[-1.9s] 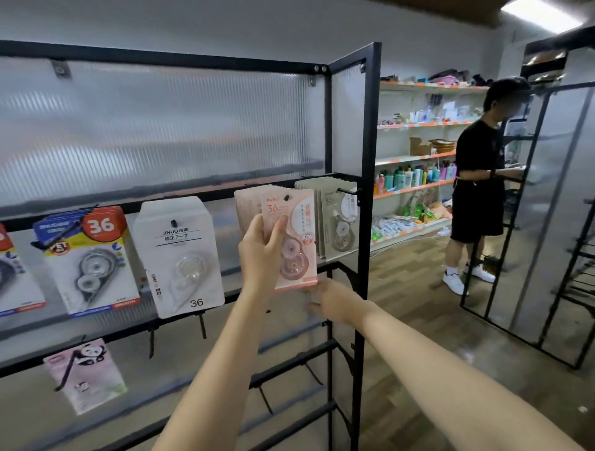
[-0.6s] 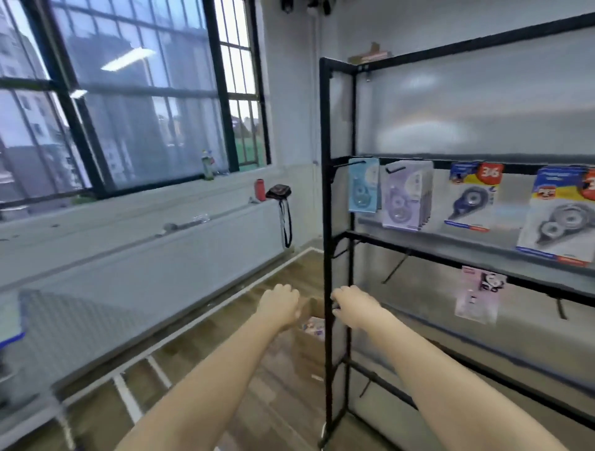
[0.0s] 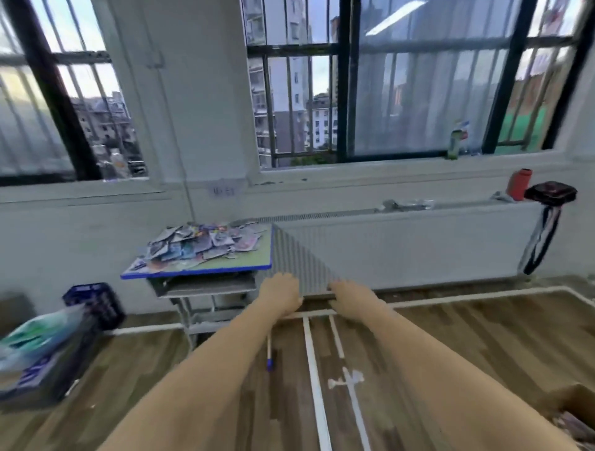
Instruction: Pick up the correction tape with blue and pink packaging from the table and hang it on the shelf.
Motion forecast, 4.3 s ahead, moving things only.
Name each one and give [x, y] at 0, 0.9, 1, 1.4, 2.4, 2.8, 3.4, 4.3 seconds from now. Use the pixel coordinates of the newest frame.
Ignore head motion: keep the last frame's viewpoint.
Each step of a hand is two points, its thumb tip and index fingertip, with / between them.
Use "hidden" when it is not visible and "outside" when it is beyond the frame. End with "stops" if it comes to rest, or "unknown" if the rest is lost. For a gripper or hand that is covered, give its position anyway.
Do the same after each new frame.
blue 36 pack with grey correction tape: hidden [220, 234] [220, 234] [220, 234] [226, 234] [227, 234] [260, 211] [344, 294]
pink 30m correction tape pack: hidden [246, 242] [246, 242] [246, 242] [250, 245] [253, 241] [275, 218] [356, 365]
left hand: [301, 293]/[292, 284] [216, 246]/[210, 248] [215, 245]/[209, 247] [219, 236]/[214, 241] [230, 238]/[213, 235] [231, 237]/[218, 237] [257, 216]/[258, 214] [336, 301]/[344, 296]
right hand: [332, 297]/[331, 285] [239, 248]/[240, 245] [239, 247]/[241, 245] [247, 240]/[251, 239] [246, 245]/[257, 249] [253, 241]/[255, 245] [273, 211]/[280, 221] [342, 376]/[359, 372]

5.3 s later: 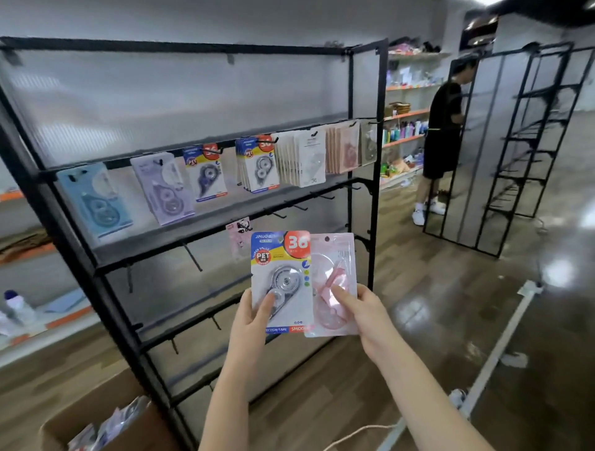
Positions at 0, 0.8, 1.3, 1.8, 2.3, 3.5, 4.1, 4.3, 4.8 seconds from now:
blue 36 pack with grey correction tape: [282, 282] [297, 247] [255, 243] [281, 227] [343, 209] [365, 200] [364, 201] [359, 207] [324, 230]
pink 30m correction tape pack: [332, 284] [326, 241] [284, 244] [309, 228] [364, 205] [366, 202] [349, 199] [344, 202] [343, 200]
left hand: [276, 296]/[278, 291] [296, 254]/[287, 254] [253, 254]/[251, 253] [279, 236]/[275, 233] [340, 216]/[335, 215] [365, 208]/[357, 209] [363, 209]/[355, 209] [357, 215]/[350, 215] [323, 239]/[317, 236]
right hand: [330, 285]/[332, 285] [326, 243]/[326, 246] [284, 245]/[284, 250] [310, 230]/[311, 232] [361, 205]/[362, 212] [368, 207]/[369, 210] [348, 197]/[345, 210] [345, 209]/[349, 214] [322, 268]/[317, 268]

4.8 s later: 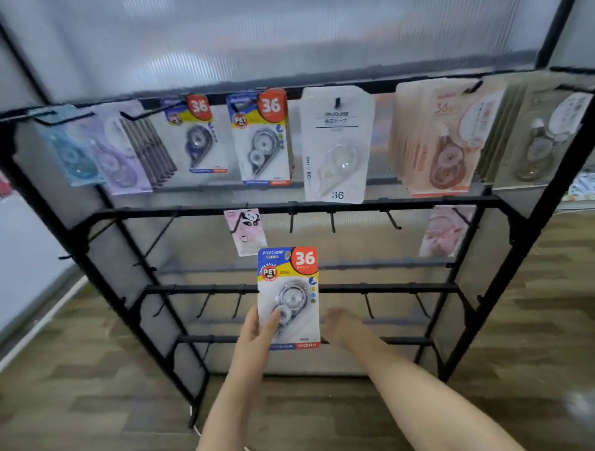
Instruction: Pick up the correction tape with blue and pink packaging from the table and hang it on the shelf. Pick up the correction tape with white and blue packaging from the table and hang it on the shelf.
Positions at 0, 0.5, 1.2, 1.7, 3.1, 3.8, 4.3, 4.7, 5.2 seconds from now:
blue 36 pack with grey correction tape: [288, 298] [200, 197] [255, 159] [258, 145] hidden hidden hidden hidden hidden
left hand: [283, 310]/[282, 298] [192, 216]/[194, 206] [244, 172]/[249, 170] [247, 172]/[246, 187] unknown
right hand: [323, 327]/[324, 319] [251, 253]/[251, 245] [287, 246]/[289, 234] [261, 228]/[259, 222] unknown

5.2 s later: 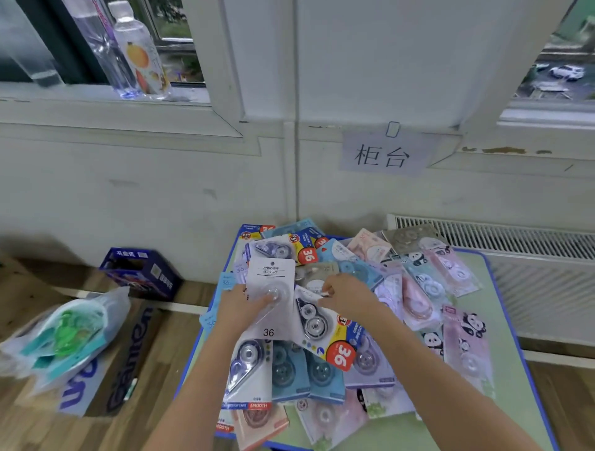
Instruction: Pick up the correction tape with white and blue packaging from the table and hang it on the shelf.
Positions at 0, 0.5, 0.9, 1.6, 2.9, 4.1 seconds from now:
white correction tape pack: [270, 298] [272, 297] [271, 288] [268, 270] [362, 314] hidden
blue 36 pack with grey correction tape: [325, 330] [316, 338] [316, 336] [323, 309] [350, 434] hidden
left hand: [275, 293]/[254, 299] [275, 292]/[255, 293] [271, 283]/[255, 278] [268, 269]/[262, 260] [353, 346]/[355, 319] unknown
right hand: [316, 295]/[326, 287] [305, 314]/[320, 294] [313, 315]/[325, 305] [334, 290]/[343, 283] [357, 417]/[382, 413] unknown

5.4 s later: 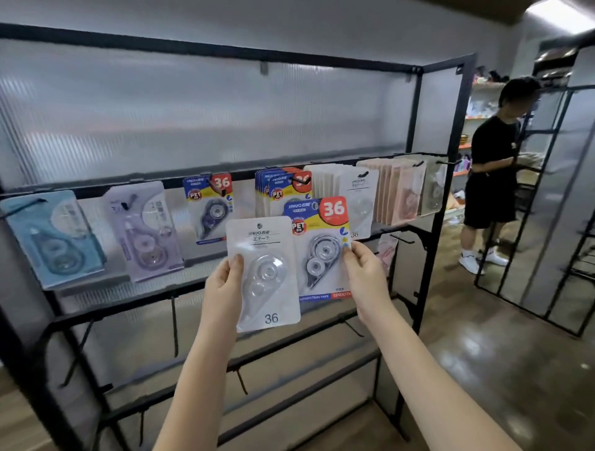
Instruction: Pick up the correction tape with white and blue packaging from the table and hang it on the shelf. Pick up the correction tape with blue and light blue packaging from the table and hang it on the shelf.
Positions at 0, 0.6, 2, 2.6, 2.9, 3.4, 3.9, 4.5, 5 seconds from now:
white correction tape pack: [263, 273] [262, 251] [360, 217] [361, 211] [354, 209] [357, 208] hidden hidden hidden
blue 36 pack with grey correction tape: [319, 249] [313, 215] [297, 209] [297, 209] [297, 209] [297, 209] hidden hidden hidden
left hand: [240, 253]/[254, 261] [241, 233]/[255, 235] [348, 205]/[359, 213] [350, 199]/[357, 214] [345, 200]/[350, 206] [319, 278]/[317, 281] outside unknown
right hand: [342, 248]/[332, 249] [330, 211]/[321, 213] [371, 263]/[362, 261] [384, 273]/[374, 271] [383, 274]/[373, 272] [344, 316]/[336, 319] outside unknown

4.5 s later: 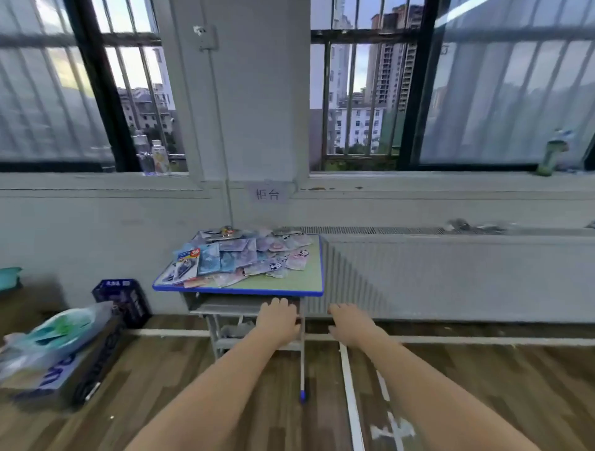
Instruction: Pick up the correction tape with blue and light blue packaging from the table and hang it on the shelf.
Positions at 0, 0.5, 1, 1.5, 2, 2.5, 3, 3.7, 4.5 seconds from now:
blue 36 pack with navy correction tape: [183, 266] [183, 266] [183, 266] [188, 266] [188, 264] [209, 239] [226, 216] [307, 207] hidden
light blue correction tape pack: [209, 259] [209, 259] [209, 259] [208, 259] [208, 257] [236, 234] [247, 212] [321, 214] hidden
left hand: [299, 321]/[289, 307] [238, 281]/[232, 280] [192, 260]/[179, 260] [196, 265]/[177, 266] [196, 263]/[172, 262] [213, 240]/[197, 236] [225, 221]/[221, 210] [299, 221]/[305, 209] unknown
right hand: [331, 323]/[331, 307] [276, 276]/[276, 272] [220, 258]/[222, 257] [209, 260]/[219, 259] [208, 258]/[211, 260] [242, 233]/[241, 236] [244, 219]/[248, 214] [314, 228]/[327, 224] unknown

